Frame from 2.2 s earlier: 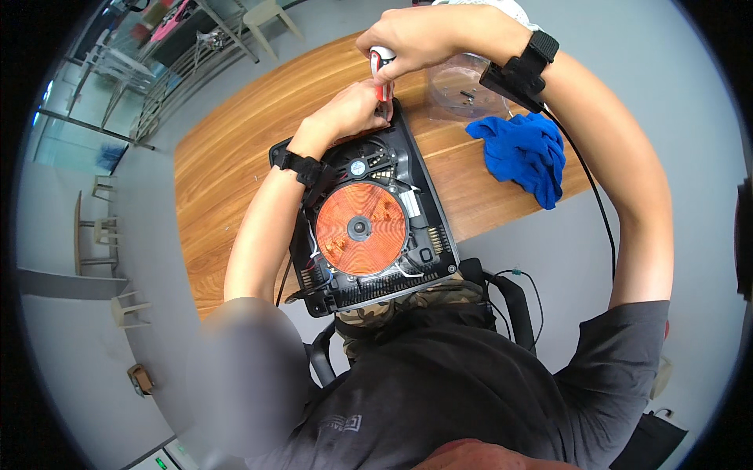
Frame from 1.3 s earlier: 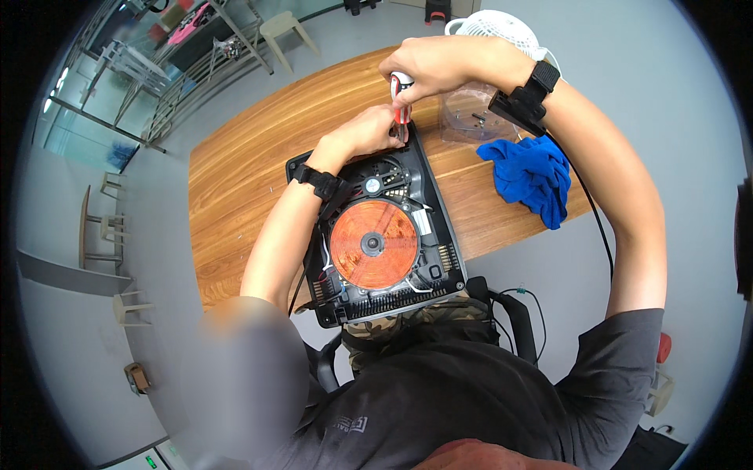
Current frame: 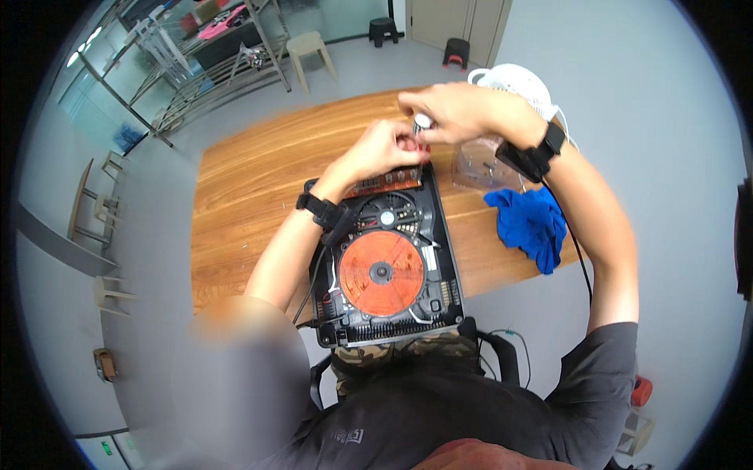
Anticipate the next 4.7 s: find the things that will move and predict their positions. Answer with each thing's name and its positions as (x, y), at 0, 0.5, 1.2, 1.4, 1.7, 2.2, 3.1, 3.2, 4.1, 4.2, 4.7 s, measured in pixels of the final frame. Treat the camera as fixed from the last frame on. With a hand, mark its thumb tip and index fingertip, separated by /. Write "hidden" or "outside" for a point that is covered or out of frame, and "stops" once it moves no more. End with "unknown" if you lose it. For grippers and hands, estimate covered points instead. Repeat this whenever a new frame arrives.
red and white screwdriver: (421, 136) (425, 136) (425, 128) (429, 129) (437, 140) (433, 136) (429, 135) (430, 134) (433, 141) stops
left hand: (426, 157)/(408, 153) (434, 158)/(428, 147) (433, 156)/(425, 145) (433, 157)/(426, 146) (434, 155)/(431, 146) (439, 158)/(432, 145) (435, 155)/(430, 142) (438, 158)/(431, 143) (434, 158)/(424, 148) stops
right hand: (414, 139)/(418, 114) (407, 133)/(438, 124) (412, 129)/(433, 117) (420, 135)/(430, 120) (421, 133)/(446, 119) (422, 136)/(447, 117) (418, 133)/(433, 111) (415, 138)/(444, 117) (427, 144)/(433, 121) (419, 143)/(427, 120) (422, 141)/(429, 115)

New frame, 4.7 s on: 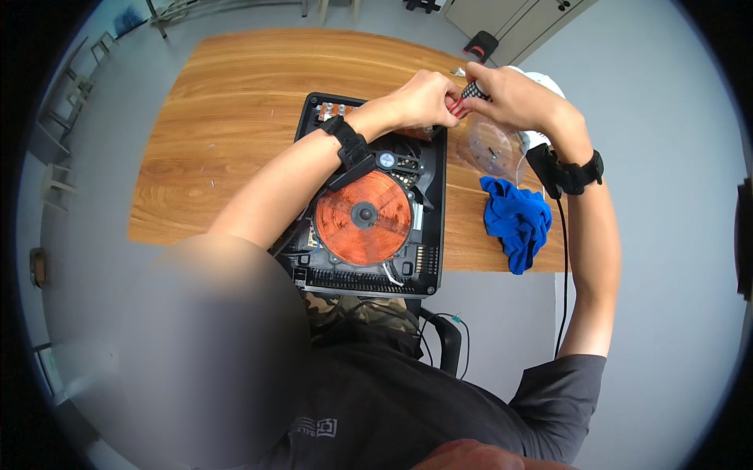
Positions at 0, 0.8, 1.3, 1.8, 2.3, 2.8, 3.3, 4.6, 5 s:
red and white screwdriver: (464, 103) (457, 109) (458, 113) (457, 110) (468, 82) (468, 92) (506, 99) (503, 90) (507, 91)
small silver screw: (211, 146) (211, 146) (211, 146) (211, 146) (211, 146) (211, 146) hidden (448, 113) (449, 115)
left hand: (455, 119)/(449, 108) (258, 91)/(258, 89) (253, 111)/(252, 110) (210, 144)/(209, 143) (202, 167)/(196, 166) (206, 164)/(200, 168) (325, 100)/(317, 105) (440, 114)/(441, 109) (440, 114)/(444, 108)
right hand: (460, 99)/(474, 80) (450, 92)/(481, 93) (455, 94)/(486, 96) (453, 94)/(474, 87) (469, 57)/(489, 65) (474, 69)/(500, 68) (514, 83)/(533, 91) (511, 73)/(522, 78) (517, 74)/(527, 80)

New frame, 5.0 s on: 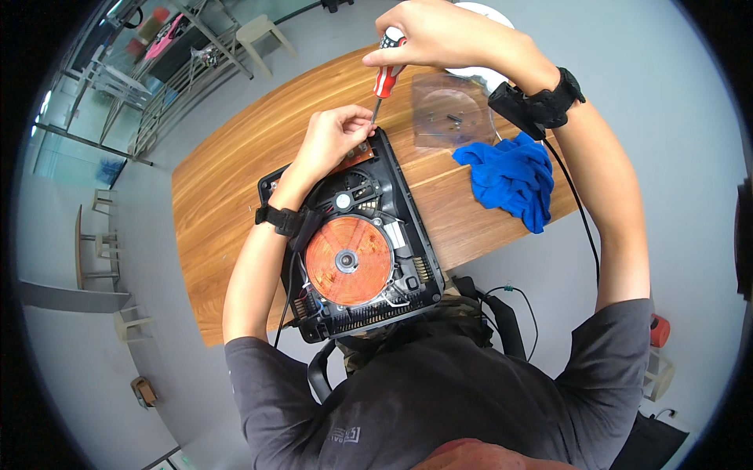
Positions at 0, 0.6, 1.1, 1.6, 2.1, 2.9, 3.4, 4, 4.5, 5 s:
red and white screwdriver: (385, 78) (393, 78) (391, 79) (366, 95) (358, 105) (359, 103) (353, 108) (349, 111) (359, 104) (354, 115)
left hand: (368, 127)/(371, 116) (380, 126)/(377, 115) (382, 128)/(380, 115) (370, 134)/(363, 126) (369, 136)/(360, 138) (369, 117)/(360, 107) (362, 113)/(357, 108) (355, 114)/(353, 109) (364, 111)/(361, 107) (358, 117)/(353, 109)
right hand: (373, 57)/(403, 45) (380, 53)/(427, 45) (383, 51)/(421, 39) (340, 86)/(369, 58) (337, 98)/(358, 76) (347, 96)/(339, 70) (332, 97)/(357, 79) (335, 95)/(348, 87) (347, 91)/(361, 80) (338, 101)/(348, 92)

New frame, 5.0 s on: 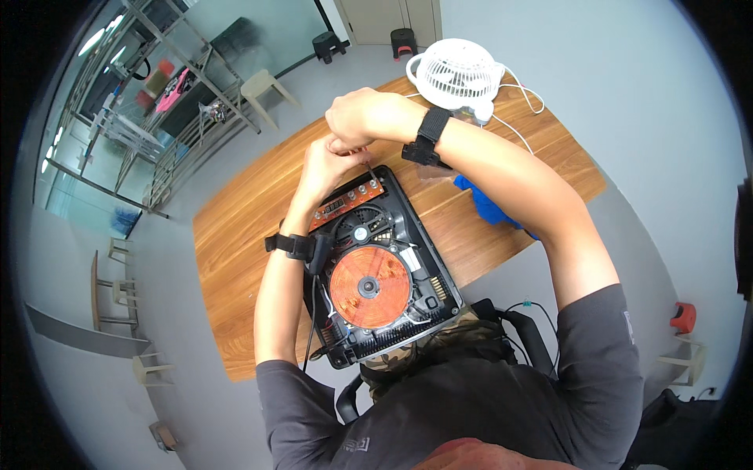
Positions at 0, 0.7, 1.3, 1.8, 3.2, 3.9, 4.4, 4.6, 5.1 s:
red and white screwdriver: (362, 155) (363, 146) (360, 145) (366, 151) (361, 151) (359, 143) (359, 144) (356, 143) (346, 130)
left hand: (366, 156)/(360, 150) (373, 151)/(367, 146) (370, 154)/(365, 152) (370, 153)/(365, 146) (368, 157)/(365, 152) (372, 152)/(364, 149) (367, 144)/(359, 141) (365, 144)/(356, 143) (350, 125)/(340, 135)
right hand: (348, 143)/(355, 134) (359, 141)/(365, 127) (354, 143)/(362, 125) (348, 138)/(369, 129) (346, 147)/(364, 134) (344, 143)/(361, 122) (342, 132)/(352, 113) (342, 133)/(349, 113) (349, 127)/(348, 99)

